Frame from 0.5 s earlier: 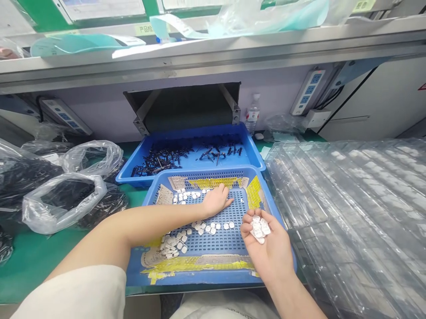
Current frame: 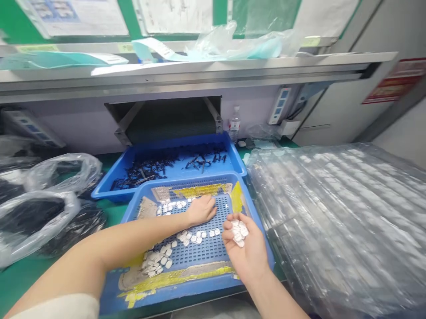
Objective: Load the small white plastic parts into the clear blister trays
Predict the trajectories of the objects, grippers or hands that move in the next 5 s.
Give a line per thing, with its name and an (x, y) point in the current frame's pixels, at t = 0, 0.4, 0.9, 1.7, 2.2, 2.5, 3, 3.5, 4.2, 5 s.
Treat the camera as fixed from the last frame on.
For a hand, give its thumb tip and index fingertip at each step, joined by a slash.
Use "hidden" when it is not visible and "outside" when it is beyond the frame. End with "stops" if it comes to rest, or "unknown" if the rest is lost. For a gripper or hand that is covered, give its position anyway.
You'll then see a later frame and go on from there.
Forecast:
handful of small white plastic parts: (240, 232) outside hidden hidden hidden hidden hidden hidden hidden hidden
small bunch of white plastic parts: (204, 235) (204, 235) (204, 235) (204, 235) (204, 235) (204, 235) (204, 235) (204, 235) (192, 238) (189, 240)
right hand: (234, 213)/(234, 216) (366, 265)/(358, 301) (387, 214)/(388, 217) (380, 226)/(365, 218) outside/(412, 228) outside/(408, 236) (238, 245)/(233, 244) (196, 247)/(198, 229) (192, 242)/(191, 235) (189, 245)/(183, 239)

